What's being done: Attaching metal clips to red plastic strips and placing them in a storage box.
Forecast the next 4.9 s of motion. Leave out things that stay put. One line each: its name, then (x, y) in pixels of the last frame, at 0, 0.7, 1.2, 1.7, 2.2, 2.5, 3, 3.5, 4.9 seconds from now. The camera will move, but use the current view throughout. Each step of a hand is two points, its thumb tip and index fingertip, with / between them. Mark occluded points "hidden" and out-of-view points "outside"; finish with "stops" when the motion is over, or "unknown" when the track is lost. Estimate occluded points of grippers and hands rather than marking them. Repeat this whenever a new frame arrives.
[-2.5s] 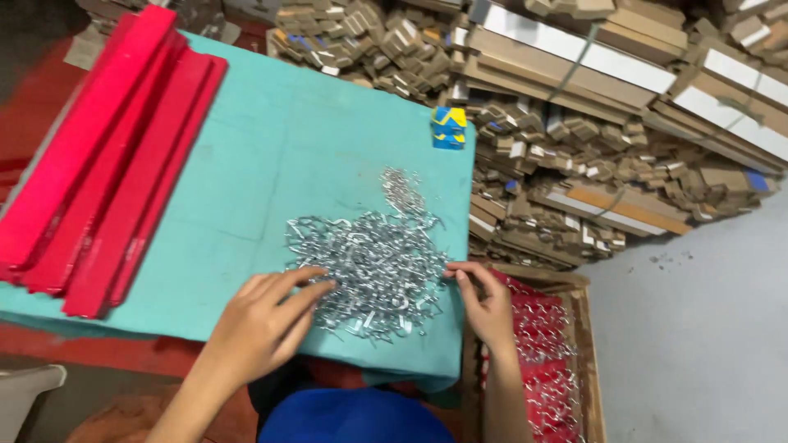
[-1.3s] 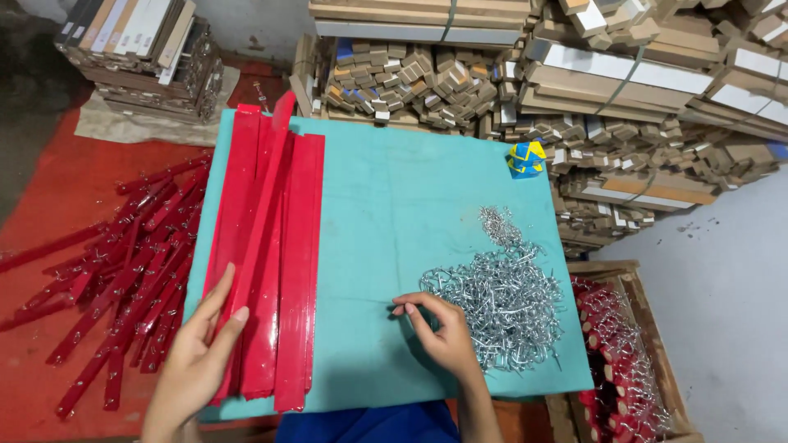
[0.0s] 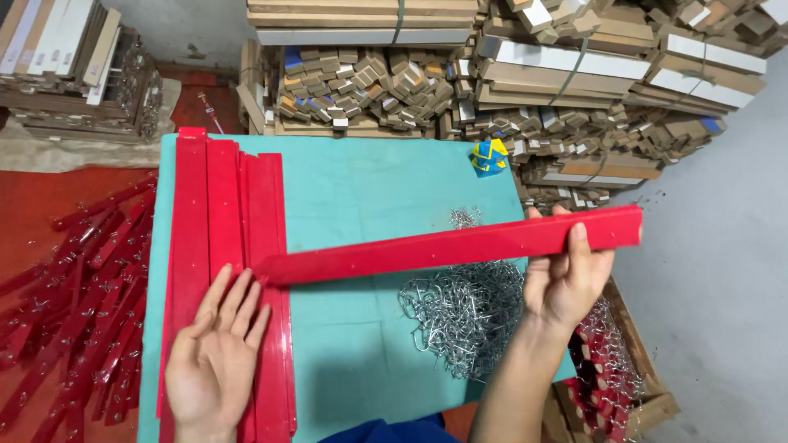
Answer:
red plastic strip: (449, 247) (359, 254) (356, 258) (365, 257) (366, 254) (366, 256) (365, 256) stops
small metal screw eye: hidden hidden hidden hidden hidden hidden (389, 189) (368, 173) (363, 173)
left hand: (206, 317)/(229, 268) (368, 336)/(360, 293) (371, 341)/(360, 299) (378, 363)/(375, 318) (379, 361)/(377, 316) (381, 364)/(378, 319) (384, 366)/(381, 319) (384, 367)/(379, 318) (381, 374)/(377, 319)
right hand: (579, 231)/(609, 210) (363, 346)/(360, 340) (363, 421)/(352, 327) (450, 262)/(446, 253) (477, 217)/(472, 219) (473, 204)/(465, 205) (394, 192)/(388, 190) (370, 169)/(371, 165) (366, 174)/(378, 180)

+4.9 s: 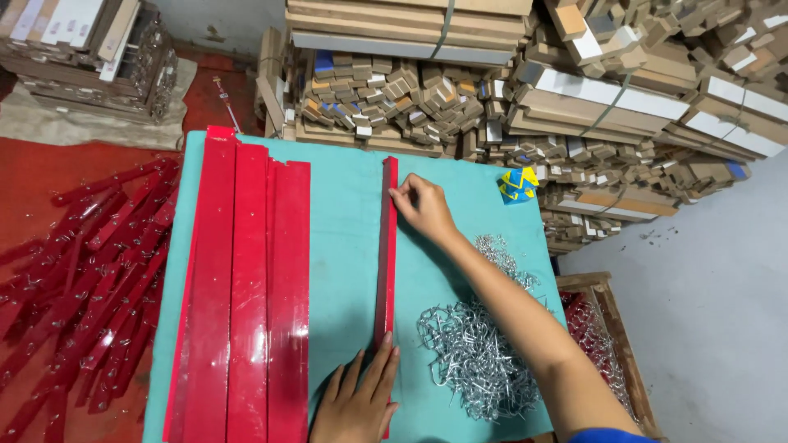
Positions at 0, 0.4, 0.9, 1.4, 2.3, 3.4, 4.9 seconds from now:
small metal screw eye: hidden hidden hidden hidden hidden (411, 218) (384, 350)
left hand: (392, 404)/(396, 349) (393, 399)/(394, 345) (394, 399)/(395, 347) (393, 402)/(395, 350) (394, 403)/(397, 350) (382, 437)/(403, 364) (387, 411)/(382, 367)
right hand: (393, 192)/(405, 200) (400, 192)/(397, 193) (398, 197)/(391, 190) (399, 200)/(389, 187) (400, 190)/(397, 193) (421, 216)/(411, 216) (387, 352)/(392, 357)

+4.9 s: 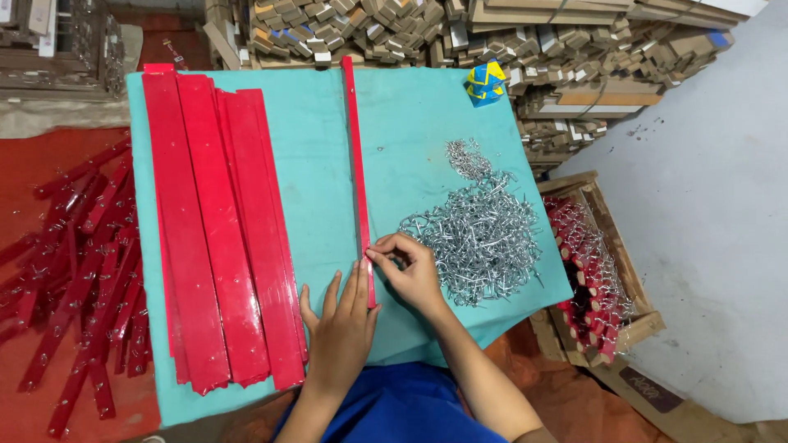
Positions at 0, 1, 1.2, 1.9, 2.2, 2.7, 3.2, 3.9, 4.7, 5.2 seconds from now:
small metal screw eye: (367, 251) (364, 252) (364, 254) (364, 251) (364, 253) (363, 254) (367, 251) (369, 252) (342, 260) (342, 260)
left hand: (378, 304)/(366, 264) (376, 306)/(364, 268) (376, 305)/(363, 269) (373, 305)/(362, 267) (374, 305)/(362, 266) (372, 303)/(362, 264) (374, 303)/(363, 265) (376, 304)/(364, 265) (357, 312)/(350, 267) (356, 315)/(354, 274)
right hand: (370, 252)/(375, 257) (362, 253)/(376, 266) (362, 260)/(369, 255) (368, 256)/(362, 250) (362, 255)/(370, 256) (368, 254)/(360, 253) (374, 252)/(365, 251) (371, 258)/(362, 247) (470, 279)/(488, 263) (512, 220)/(507, 215)

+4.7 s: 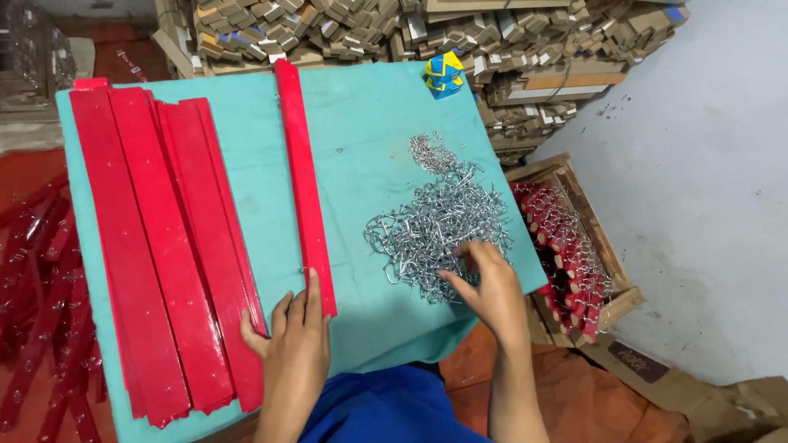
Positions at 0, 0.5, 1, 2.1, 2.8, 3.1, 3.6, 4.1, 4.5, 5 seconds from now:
metal hook clip: hidden (467, 233) (344, 283) (341, 299) (341, 299) (341, 299) (342, 300) (330, 299) stops
metal hook clip: hidden hidden hidden hidden hidden hidden hidden hidden (347, 230) (325, 221)
left hand: (325, 320)/(313, 275) (325, 323)/(319, 282) (329, 319)/(324, 288) (335, 312)/(329, 292) (318, 329)/(320, 303) (319, 316)/(323, 302) (336, 314)/(334, 308) (330, 319)/(325, 305) (336, 324)/(322, 286) (330, 306)/(341, 280)
right hand: (438, 276)/(456, 258) (473, 213)/(468, 208) (358, 269)/(365, 268) (350, 301)/(348, 300) (325, 305)/(321, 303) (328, 306)/(323, 302) (343, 306)/(349, 299) (378, 248)/(388, 254) (376, 221)/(364, 233) (324, 232)/(328, 234)

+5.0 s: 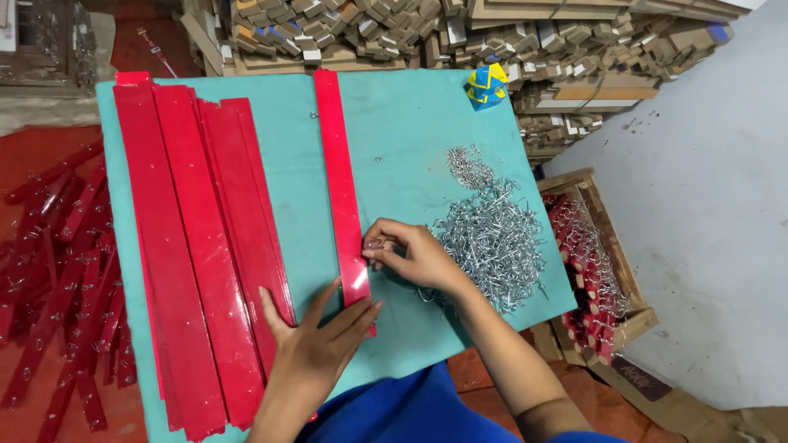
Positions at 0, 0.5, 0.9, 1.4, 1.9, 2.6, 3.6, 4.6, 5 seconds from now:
metal hook clip: (376, 246) (374, 241) (354, 251) stops
metal hook clip: hidden hidden hidden hidden hidden (427, 211) (396, 261) (361, 188) (362, 186)
left hand: (368, 328)/(382, 303) (364, 328)/(379, 301) (370, 327)/(381, 300) (367, 325)/(380, 300) (363, 325)/(378, 304) (361, 300)/(365, 272) (378, 272)/(388, 265) (337, 263)/(341, 255) (331, 264)/(334, 253)
right hand: (365, 250)/(369, 253) (366, 248)/(368, 250) (367, 261)/(363, 261) (362, 258)/(366, 262) (409, 239)/(397, 216) (432, 214)/(430, 206) (393, 264)/(391, 258) (363, 189)/(358, 188) (358, 191)/(359, 191)

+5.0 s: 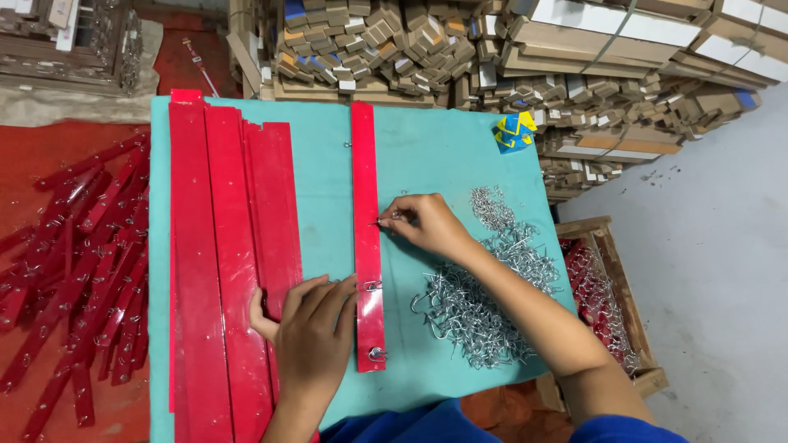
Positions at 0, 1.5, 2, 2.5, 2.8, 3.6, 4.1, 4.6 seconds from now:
metal hook clip: (387, 218) (368, 221) stops
metal hook clip: hidden (344, 282) (375, 285) (377, 197) (385, 157) (367, 153) (366, 156) (368, 161)
left hand: (352, 295)/(356, 284) (365, 299)/(366, 291) (378, 295)/(380, 287) (390, 313)/(375, 270) (407, 334)/(394, 280) (407, 343)/(388, 280) (406, 340)/(389, 281) (400, 339)/(388, 284)
right hand: (383, 223)/(383, 222) (372, 252)/(364, 203) (372, 297)/(366, 284) (374, 204)/(379, 205) (377, 164)/(384, 163) (374, 162)/(380, 161) (373, 165)/(371, 165) (410, 248)/(404, 225)

